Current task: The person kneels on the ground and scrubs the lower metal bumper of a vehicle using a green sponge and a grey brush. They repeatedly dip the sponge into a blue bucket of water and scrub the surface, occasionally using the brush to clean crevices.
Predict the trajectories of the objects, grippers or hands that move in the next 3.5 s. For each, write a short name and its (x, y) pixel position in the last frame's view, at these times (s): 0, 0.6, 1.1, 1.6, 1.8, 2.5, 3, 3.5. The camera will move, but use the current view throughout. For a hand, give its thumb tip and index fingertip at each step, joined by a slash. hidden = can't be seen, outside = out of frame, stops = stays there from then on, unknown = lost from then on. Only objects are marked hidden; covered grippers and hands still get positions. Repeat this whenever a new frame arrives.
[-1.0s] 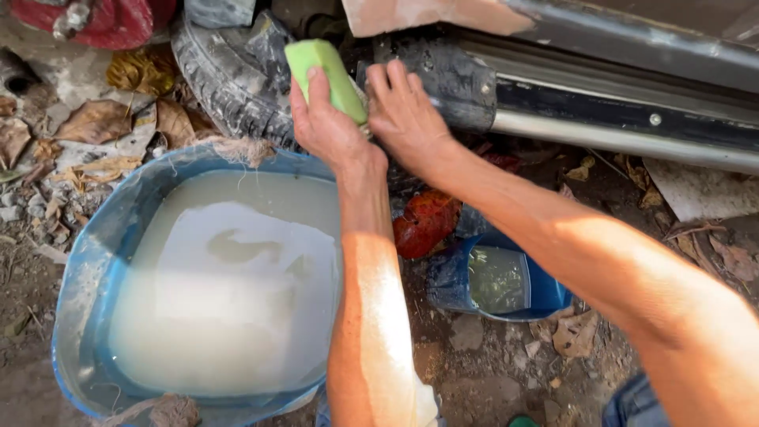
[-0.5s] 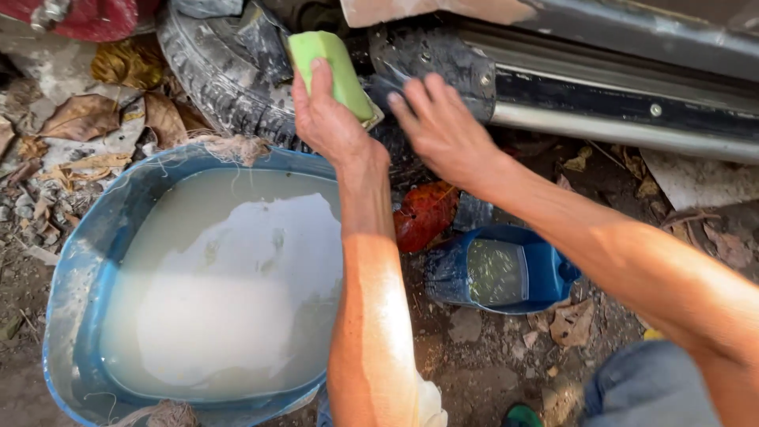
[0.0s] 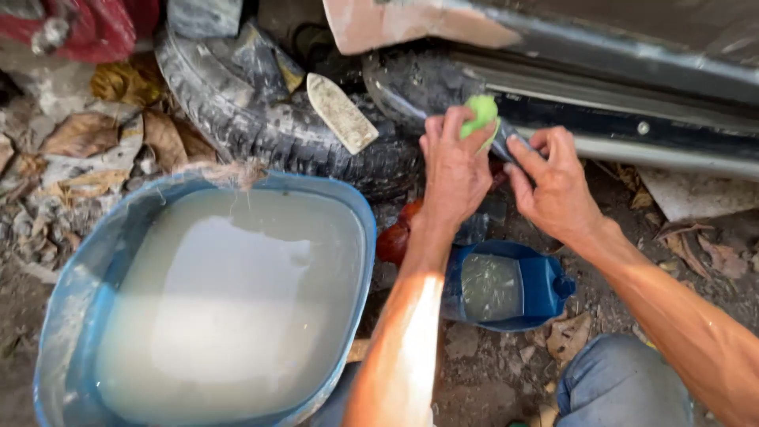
green sponge: (480, 117) (321, 101) (346, 102) (344, 99) (347, 104) (337, 107) stops
folded grey sandpaper piece: (506, 144) (457, 129) (448, 68) (420, 77) (416, 80) (432, 112) (426, 86) hidden
left hand: (475, 148)/(485, 132) (315, 80)/(292, 84) (338, 94)/(323, 84) (327, 96)/(327, 81) (330, 100)/(334, 88) (317, 105)/(320, 91) (318, 107)/(317, 94) (322, 109)/(320, 96)
right hand: (502, 169)/(499, 141) (455, 146)/(453, 119) (448, 96)/(451, 75) (419, 114)/(403, 96) (421, 110)/(406, 94) (426, 117)/(409, 103) (420, 108)/(408, 96) (399, 87)/(386, 72)

